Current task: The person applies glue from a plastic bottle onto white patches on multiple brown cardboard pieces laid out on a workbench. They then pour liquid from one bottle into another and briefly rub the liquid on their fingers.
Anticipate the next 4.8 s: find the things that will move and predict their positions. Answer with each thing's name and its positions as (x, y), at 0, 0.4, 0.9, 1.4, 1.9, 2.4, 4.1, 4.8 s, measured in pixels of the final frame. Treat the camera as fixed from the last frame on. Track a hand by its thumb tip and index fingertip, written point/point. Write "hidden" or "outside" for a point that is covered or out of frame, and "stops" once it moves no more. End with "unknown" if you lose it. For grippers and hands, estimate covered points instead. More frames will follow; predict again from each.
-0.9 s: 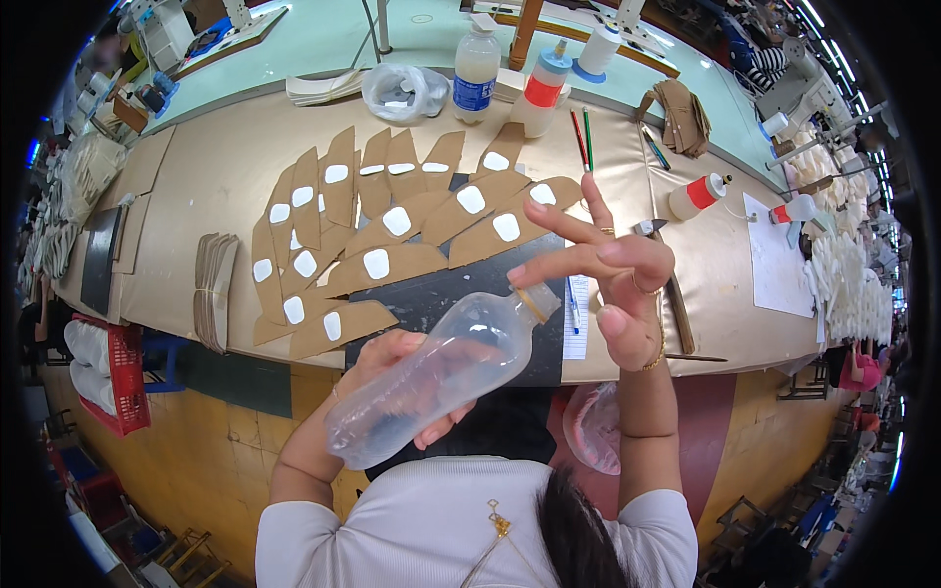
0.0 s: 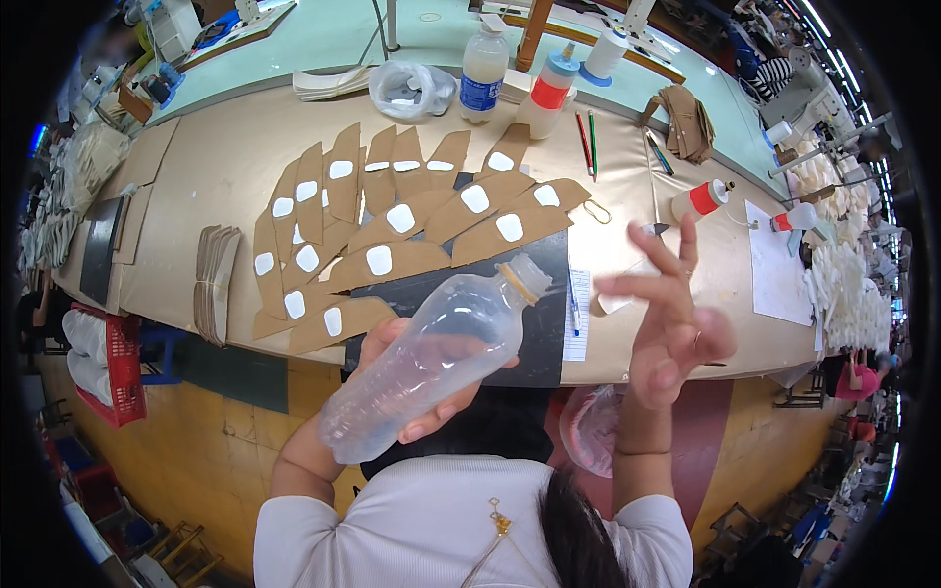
clear empty plastic bottle: (434, 357) (432, 350) (432, 353) (476, 335) (437, 318) (303, 276) (477, 247) (482, 245)
left hand: (405, 312)/(507, 359) (388, 311)/(506, 347) (389, 307)/(505, 351) (472, 375)/(481, 287) (464, 373)/(441, 270) (312, 323)/(289, 229) (470, 221)/(490, 216) (477, 214)/(494, 209)
right hand: (671, 357)/(674, 303) (566, 361)/(590, 263) (569, 372)/(597, 293) (664, 362)/(704, 267) (661, 322)/(731, 304) (552, 298)/(578, 269) (528, 285)/(539, 259) (550, 259)/(549, 243)

